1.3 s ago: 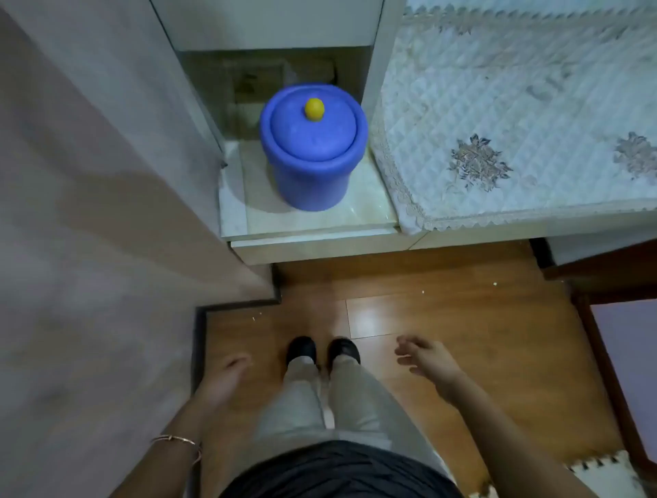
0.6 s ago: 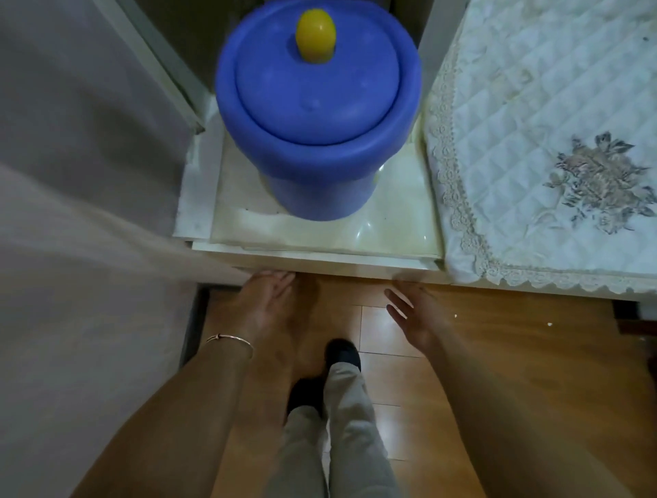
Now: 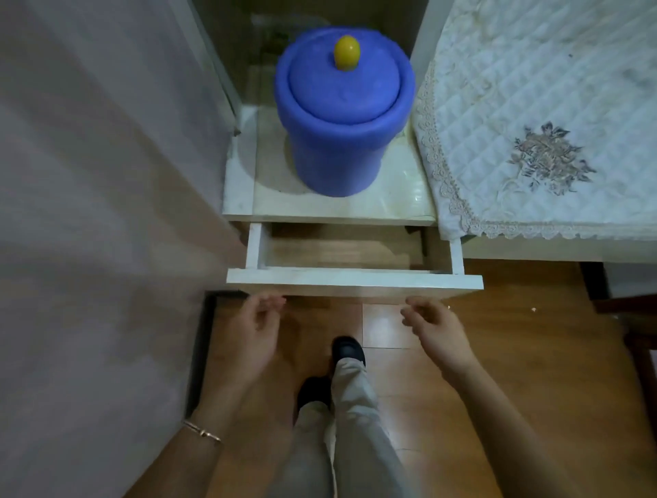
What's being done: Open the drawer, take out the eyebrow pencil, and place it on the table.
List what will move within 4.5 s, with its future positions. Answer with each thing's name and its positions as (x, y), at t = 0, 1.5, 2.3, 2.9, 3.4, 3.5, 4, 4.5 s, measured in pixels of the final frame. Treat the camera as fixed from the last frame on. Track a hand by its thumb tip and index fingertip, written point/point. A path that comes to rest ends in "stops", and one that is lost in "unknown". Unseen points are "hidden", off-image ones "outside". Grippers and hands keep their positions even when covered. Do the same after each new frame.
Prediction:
small white drawer: (354, 267) (360, 330) (356, 314) (356, 314) (356, 314) (356, 314) (358, 322) (350, 321)
silver eyebrow pencil: hidden (359, 303) (331, 291) (475, 151) (473, 135) (475, 134) (475, 143) (475, 143)
left hand: (277, 307)/(287, 293) (264, 352)/(269, 331) (268, 308)/(241, 262) (268, 303)/(237, 260) (273, 304)/(234, 264) (274, 304)/(236, 266) (274, 367)/(249, 323) (262, 389)/(248, 343)
right hand: (407, 310)/(405, 299) (409, 371)/(428, 398) (338, 308)/(343, 301) (474, 168)/(477, 159) (482, 147)/(476, 149) (478, 145)/(472, 154) (404, 389)/(407, 373) (402, 396)/(410, 390)

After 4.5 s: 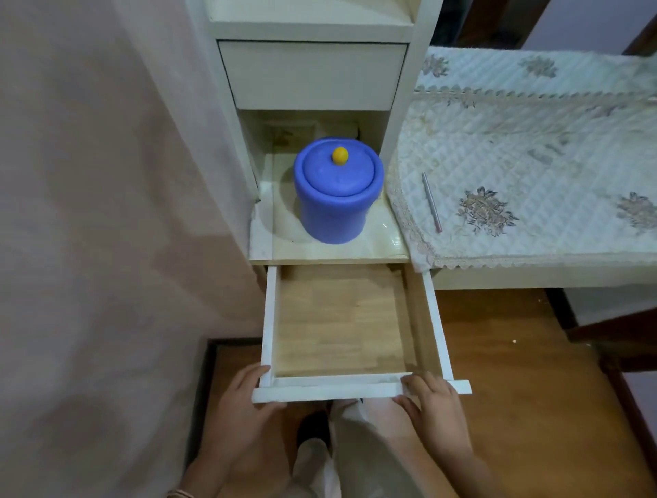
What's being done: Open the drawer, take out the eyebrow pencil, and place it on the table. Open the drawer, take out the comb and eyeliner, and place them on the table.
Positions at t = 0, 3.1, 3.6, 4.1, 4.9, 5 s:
small white drawer: (351, 339) (344, 278) stops
wide white drawer: (544, 277) (544, 277) (544, 277) (560, 284) (588, 297) (609, 296)
right hand: (396, 397)/(402, 395) (623, 493)/outside unknown

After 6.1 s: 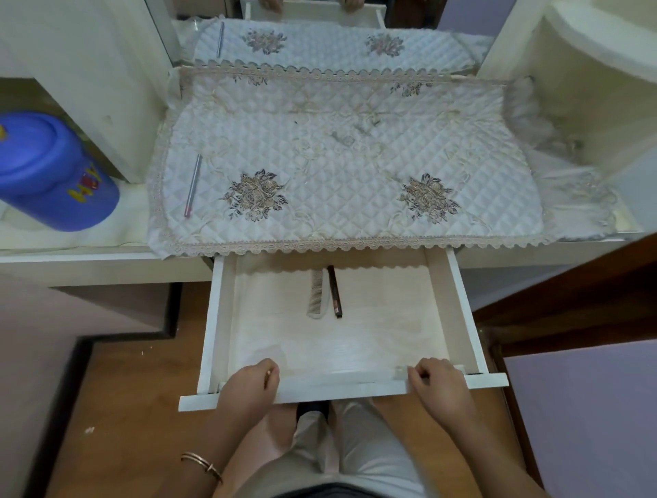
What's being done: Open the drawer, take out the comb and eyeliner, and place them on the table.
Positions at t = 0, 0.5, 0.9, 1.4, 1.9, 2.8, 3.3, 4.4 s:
wide white drawer: (341, 331) (338, 341) (346, 287) (346, 287) (346, 287) (346, 287) (342, 339) (331, 255)
white comb: (318, 294) (318, 294) (318, 294) (322, 296) (297, 211) (273, 183) stops
black eyeliner pen: (335, 292) (335, 292) (335, 292) (342, 295) (346, 213) (329, 181) stops
left hand: (275, 363)/(277, 374) (277, 384)/(279, 395) (315, 325)/(308, 314) (327, 307)/(318, 308) (295, 217)/(294, 214) (271, 212)/(269, 202) (284, 408)/(278, 422) (276, 267)/(276, 235)
right hand: (409, 366)/(418, 384) (415, 388)/(426, 408) (347, 327)/(348, 321) (340, 311)/(343, 303) (343, 225)/(345, 213) (345, 206)/(343, 197) (384, 406)/(393, 399) (376, 265)/(381, 235)

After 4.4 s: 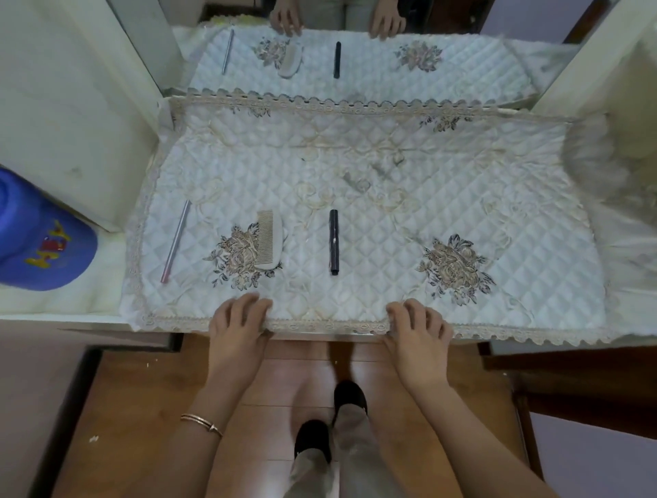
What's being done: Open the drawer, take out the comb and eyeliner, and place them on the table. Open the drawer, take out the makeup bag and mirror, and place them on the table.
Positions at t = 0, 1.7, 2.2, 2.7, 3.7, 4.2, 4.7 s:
small white drawer: (584, 338) (584, 338) (584, 338) (584, 338) (590, 339) (613, 382) (619, 402)
right hand: (383, 346)/(392, 315) outside outside outside (596, 349)/(592, 340) (634, 419)/(638, 413) outside

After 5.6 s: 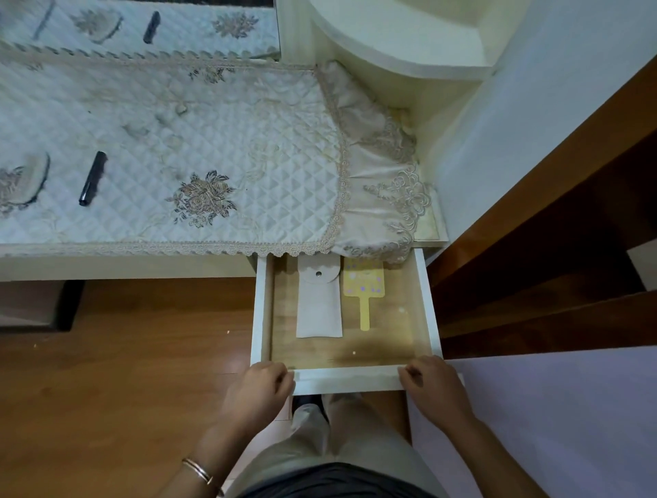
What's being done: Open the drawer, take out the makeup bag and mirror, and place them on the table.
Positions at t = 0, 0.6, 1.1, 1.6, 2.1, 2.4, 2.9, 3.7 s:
small white drawer: (346, 327) (340, 313) (340, 313) (340, 313) (340, 313) (340, 313) (340, 323) (346, 304)
white makeup bag: (319, 296) (319, 296) (323, 298) (277, 332) (204, 188) (216, 182) stops
yellow hand mirror: (363, 284) (363, 284) (360, 280) (337, 316) (268, 167) (271, 166) stops
left hand: (291, 366)/(282, 385) (325, 308)/(298, 301) (325, 308)/(308, 301) (269, 344)/(267, 332) (196, 197)/(199, 196) (206, 194)/(200, 191) (270, 331)/(276, 326) (284, 337)/(287, 322)
right hand: (399, 367)/(403, 380) (363, 314)/(367, 308) (354, 306)/(358, 308) (346, 352)/(342, 344) (272, 199)/(273, 191) (271, 193)/(280, 190) (338, 300)/(339, 293) (374, 351)/(385, 309)

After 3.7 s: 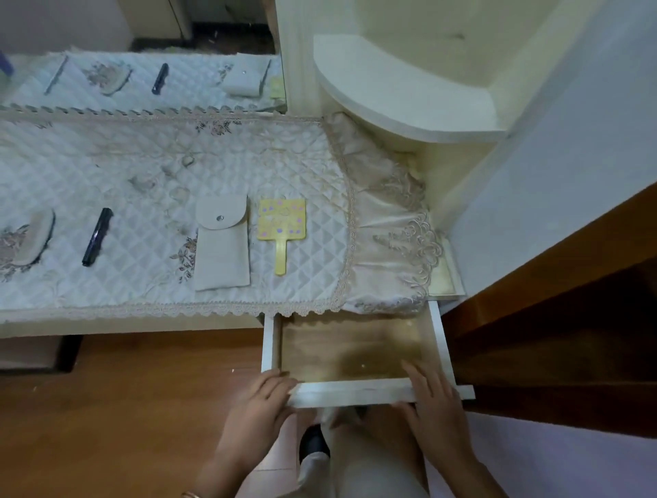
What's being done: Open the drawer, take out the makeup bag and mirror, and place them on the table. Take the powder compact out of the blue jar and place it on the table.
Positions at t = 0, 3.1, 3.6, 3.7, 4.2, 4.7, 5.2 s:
left hand: (294, 409)/(296, 389) outside unknown
right hand: (391, 420)/(401, 371) outside unknown

